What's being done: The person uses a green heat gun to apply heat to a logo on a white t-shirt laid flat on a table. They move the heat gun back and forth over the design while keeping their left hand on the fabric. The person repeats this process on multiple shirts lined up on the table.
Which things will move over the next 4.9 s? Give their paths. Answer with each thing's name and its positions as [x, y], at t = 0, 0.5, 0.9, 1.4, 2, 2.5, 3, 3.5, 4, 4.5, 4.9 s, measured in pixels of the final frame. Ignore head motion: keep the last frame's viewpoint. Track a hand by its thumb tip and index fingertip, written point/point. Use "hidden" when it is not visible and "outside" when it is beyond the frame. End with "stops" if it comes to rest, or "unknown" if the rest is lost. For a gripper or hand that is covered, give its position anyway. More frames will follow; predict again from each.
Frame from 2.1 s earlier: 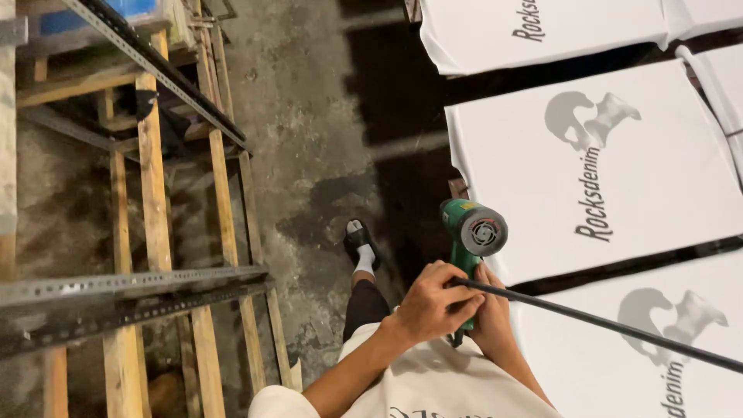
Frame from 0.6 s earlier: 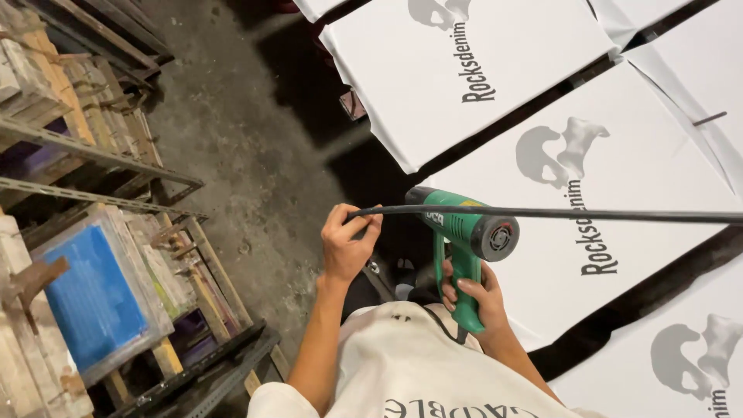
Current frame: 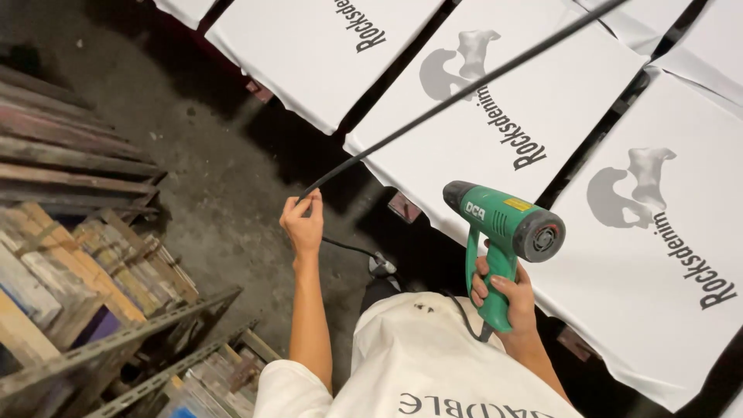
green heat gun: [502, 232] [520, 183] [567, 148] [582, 160] [580, 162] [589, 142] [576, 146] [581, 145] [601, 127] [585, 141] [573, 148]
black power cord: [447, 102] [355, 25] [403, 16] [430, 20] outside stops
left hand: [315, 196]/[317, 194] [292, 92]/[293, 98] [331, 89]/[323, 84] [357, 112]/[337, 109] [453, 130]/[463, 109] [457, 138]/[467, 120] [460, 142]/[470, 122] stops
right hand: [487, 278]/[486, 252] [494, 222]/[503, 198] [551, 179]/[547, 159] [565, 182]/[562, 168] [562, 181]/[562, 171] [577, 159]/[570, 150] [571, 166]/[557, 156] [586, 164]/[563, 155] [604, 147]/[582, 137] [591, 164]/[566, 150] [579, 172]/[552, 157]

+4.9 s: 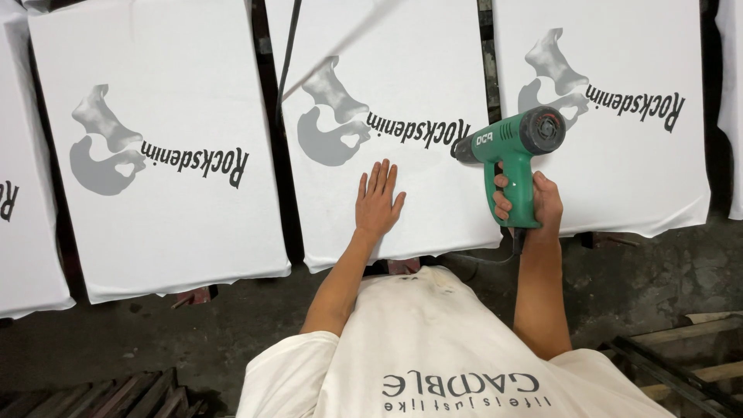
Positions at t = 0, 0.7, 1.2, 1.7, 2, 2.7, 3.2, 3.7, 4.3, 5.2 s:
green heat gun: [513, 149] [517, 143] [513, 118] [504, 133] [497, 136] [486, 111] [481, 126] [474, 142] [474, 116] [462, 114]
left hand: [405, 193]/[395, 167] [405, 194]/[395, 168] [405, 193]/[395, 167] [405, 193]/[395, 167] [405, 193]/[395, 168] [405, 193]/[395, 166] [403, 192]/[394, 166] [397, 190]/[389, 167] [386, 189]/[379, 165] [379, 189]/[374, 165]
right hand: [539, 174]/[500, 165] [545, 168]/[504, 158] [539, 138]/[500, 131] [532, 154]/[493, 147] [523, 160]/[486, 151] [507, 133]/[474, 126] [504, 149]/[470, 141] [502, 165]/[468, 157] [497, 136]/[463, 131] [485, 135]/[452, 130]

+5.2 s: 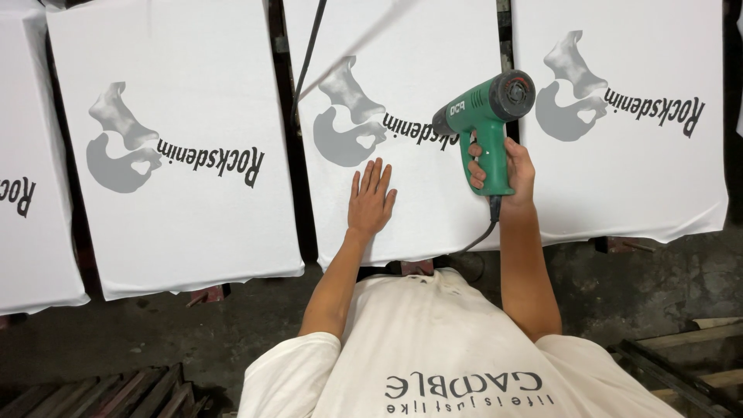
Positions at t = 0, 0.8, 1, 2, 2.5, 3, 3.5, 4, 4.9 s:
green heat gun: [485, 117] [466, 140] [469, 131] [438, 107] [426, 103] [431, 94] [438, 114] [448, 110] [473, 122]
left hand: [396, 190]/[390, 166] [396, 191]/[388, 166] [397, 191]/[387, 165] [394, 189]/[385, 164] [374, 175]/[362, 149] [379, 172]/[367, 146] stops
right hand: [509, 139]/[473, 133] [496, 161]/[463, 152] [493, 155]/[462, 144] [464, 125]/[432, 120] [450, 122]/[419, 119] [455, 116]/[425, 109] [468, 136]/[439, 128] [477, 132]/[448, 125] [497, 146]/[470, 137]

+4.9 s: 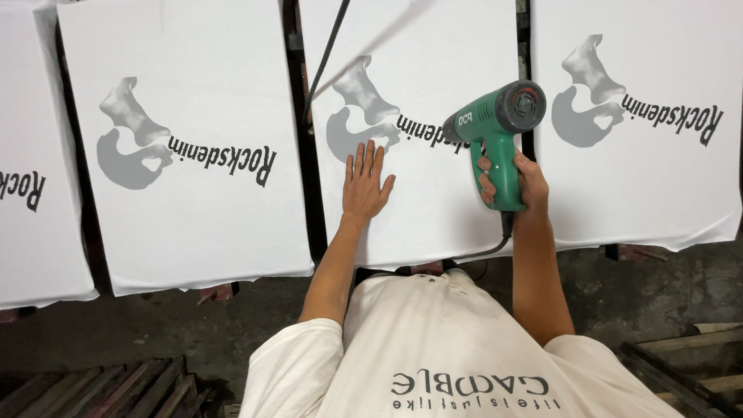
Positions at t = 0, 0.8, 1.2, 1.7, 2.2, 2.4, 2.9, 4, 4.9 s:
green heat gun: [493, 129] [532, 124] [559, 136] [548, 168] [503, 161] [483, 152] [450, 118] [544, 167] [385, 240]
left hand: [394, 176]/[382, 148] [394, 176]/[382, 148] [394, 176]/[382, 148] [394, 176]/[382, 149] [392, 176]/[381, 149] [392, 176]/[381, 149] [379, 178]/[370, 151] [383, 221]/[373, 195] [287, 227]/[274, 201]
right hand: [518, 155]/[489, 144] [555, 151]/[520, 137] [579, 164]/[543, 151] [569, 196]/[535, 180] [527, 190]/[490, 173] [507, 182]/[473, 166] [475, 146]/[446, 132] [565, 199]/[531, 179] [404, 280]/[380, 248]

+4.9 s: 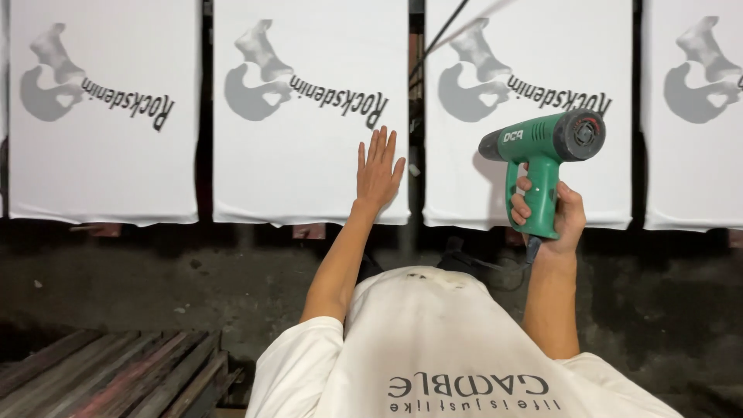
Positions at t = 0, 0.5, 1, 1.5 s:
green heat gun: [540, 149] [387, 119] [385, 92] [392, 57]
left hand: [403, 161]/[395, 134] [318, 161]/[313, 138] [319, 147]/[316, 124] [317, 146]/[315, 123]
right hand: [563, 185]/[525, 165] [403, 146]/[385, 136] [397, 113]/[382, 107] [402, 77]/[388, 75]

